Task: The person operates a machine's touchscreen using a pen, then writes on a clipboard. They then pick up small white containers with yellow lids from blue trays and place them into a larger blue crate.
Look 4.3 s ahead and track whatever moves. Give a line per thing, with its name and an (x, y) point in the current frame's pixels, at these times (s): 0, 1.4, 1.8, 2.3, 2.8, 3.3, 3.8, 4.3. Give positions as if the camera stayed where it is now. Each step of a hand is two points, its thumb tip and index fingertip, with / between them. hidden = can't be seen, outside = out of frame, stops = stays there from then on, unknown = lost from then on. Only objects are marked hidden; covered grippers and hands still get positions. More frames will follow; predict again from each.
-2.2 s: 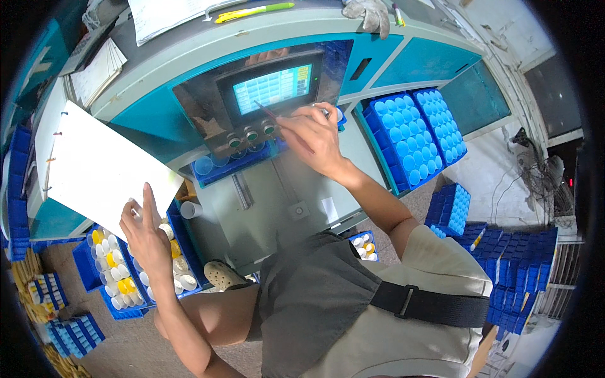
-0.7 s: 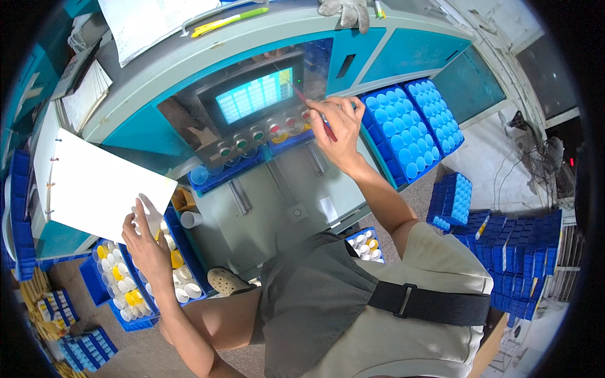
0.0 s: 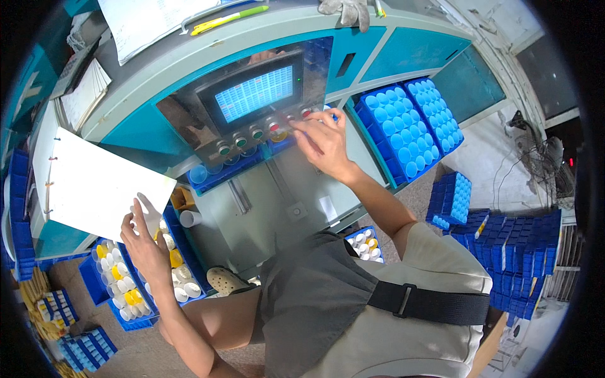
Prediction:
white ring-bound notebook: (104, 188) (100, 184) (102, 185) (102, 185) (87, 195) (13, 166) (129, 304) (214, 313)
dark red pen: (298, 132) (276, 163) (267, 168) (203, 138) (69, 108) (77, 33) (160, 229) hidden
left hand: (154, 235)/(136, 199) (151, 231)/(142, 229) (106, 238)/(93, 240) (71, 220)/(54, 218) (28, 194)/(24, 186) unknown
right hand: (298, 132)/(296, 125) (279, 161)/(275, 159) (266, 172)/(259, 163) (215, 159)/(197, 152) (83, 121)/(72, 128) (82, 85)/(70, 60) (162, 270)/(148, 258) (244, 260)/(230, 254)

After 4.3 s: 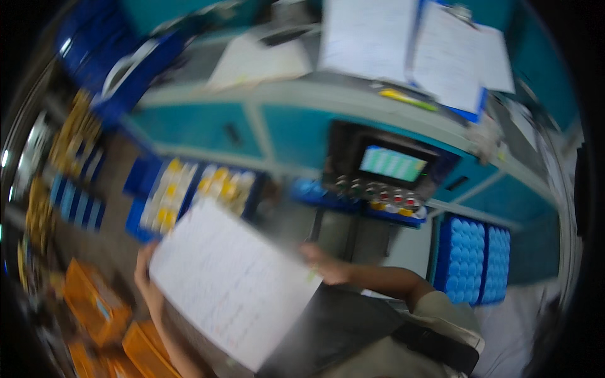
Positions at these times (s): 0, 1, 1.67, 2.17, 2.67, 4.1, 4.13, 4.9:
white ring-bound notebook: (233, 281) (233, 258) (240, 264) (266, 284) (221, 290) (226, 276) stops
dark red pen: hidden hidden (465, 61) (440, 72) (442, 68) hidden hidden hidden
left hand: (164, 259)/(159, 245) (159, 241)/(163, 248) (176, 237)/(177, 240) (184, 237)/(183, 238) (181, 306)/(184, 302) (201, 304)/(191, 303) stops
right hand: (298, 265)/(288, 255) (259, 280)/(253, 268) (460, 59)/(462, 50) (434, 73)/(435, 69) (443, 81)/(443, 77) (454, 68)/(450, 62) stops

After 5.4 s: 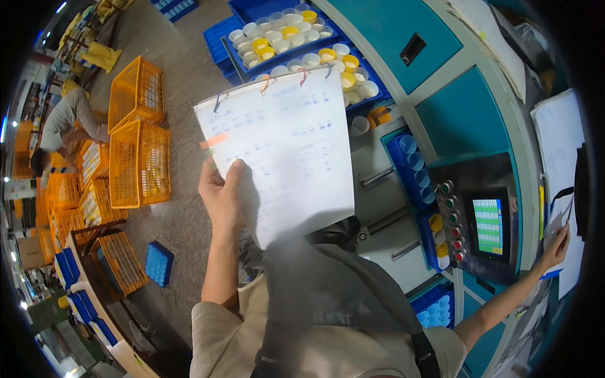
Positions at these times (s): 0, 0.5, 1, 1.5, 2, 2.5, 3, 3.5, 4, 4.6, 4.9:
white ring-bound notebook: (284, 149) (278, 150) (267, 147) (267, 141) (270, 139) (271, 139) (270, 137) (273, 138) (284, 143) (285, 143) (281, 140)
dark red pen: hidden (564, 219) (563, 235) (475, 242) (470, 254) (470, 257) (467, 260) (473, 263) (470, 271) (463, 268) (469, 268)
left hand: (238, 161)/(230, 152) (227, 160)/(221, 152) (223, 150)/(212, 139) (225, 130)/(205, 120) (229, 128)/(219, 120) (229, 129)/(216, 119) (230, 129)/(213, 116) (231, 131)/(220, 122) (236, 142)/(237, 143) (235, 145)/(239, 144) (226, 140)/(234, 144)
right hand: (564, 231)/(567, 223) (558, 226)/(562, 222) (559, 234)/(568, 230) (470, 241)/(481, 239) (470, 251)/(478, 249) (470, 254)/(479, 252) (467, 258)/(473, 255) (473, 260)/(481, 258) (470, 270)/(478, 265) stops

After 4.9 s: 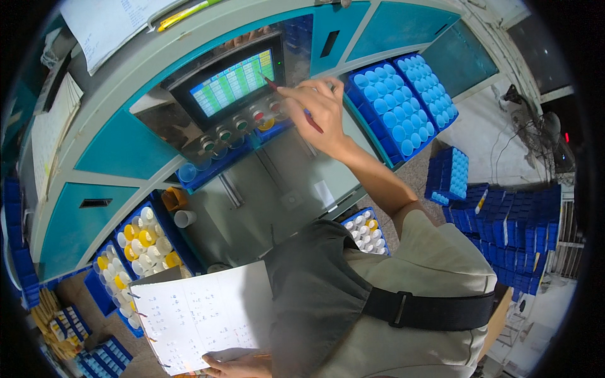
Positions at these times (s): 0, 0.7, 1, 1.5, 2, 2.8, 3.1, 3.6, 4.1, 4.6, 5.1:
dark red pen: (290, 102) (272, 100) (260, 108) (254, 112) (276, 114) (297, 110) (295, 109) (235, 118) (282, 101) (273, 106) (274, 107)
left hand: (207, 362)/(211, 351) (203, 355)/(200, 359) stops
right hand: (289, 103)/(284, 94) (269, 103)/(264, 93) (263, 113)/(256, 103) (254, 114)/(249, 105) (271, 114)/(266, 105) (296, 110)/(291, 103) (293, 109)/(287, 99) (238, 122)/(229, 113) (278, 101)/(272, 92) (272, 109)/(267, 100) (272, 108)/(266, 99)

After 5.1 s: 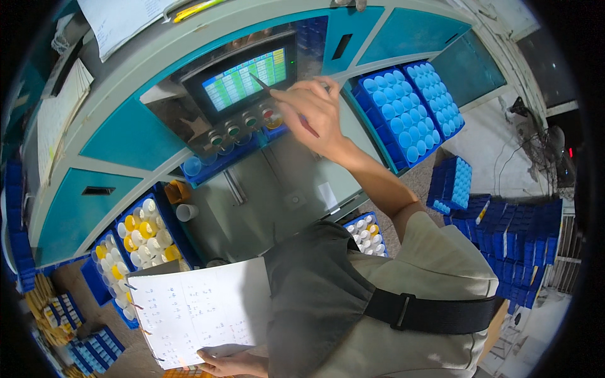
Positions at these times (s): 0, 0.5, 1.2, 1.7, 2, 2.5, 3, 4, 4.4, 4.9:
dark red pen: (285, 105) (308, 94) (299, 103) (307, 108) (291, 96) (281, 101) (282, 114) hidden hidden (253, 122)
right hand: (283, 106)/(277, 96) (306, 93)/(299, 81) (295, 102)/(290, 94) (305, 105)/(298, 96) (290, 98)/(285, 89) (277, 102)/(272, 93) (280, 117)/(275, 107) (268, 156)/(265, 125) (250, 155)/(252, 123) (257, 129)/(252, 116)

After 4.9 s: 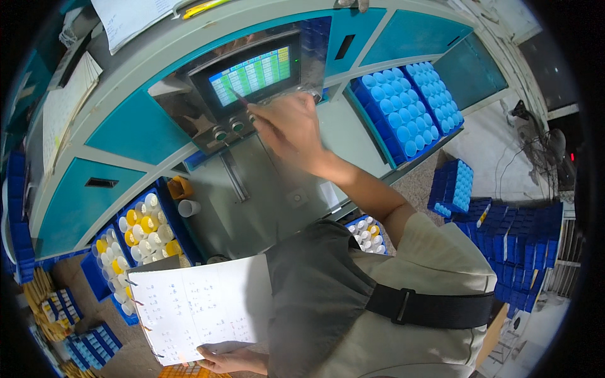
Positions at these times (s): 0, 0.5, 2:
dark red pen: (257, 116) (298, 98) (287, 102)
right hand: (260, 123)/(256, 110) (297, 97)/(290, 87) (282, 102)/(279, 92)

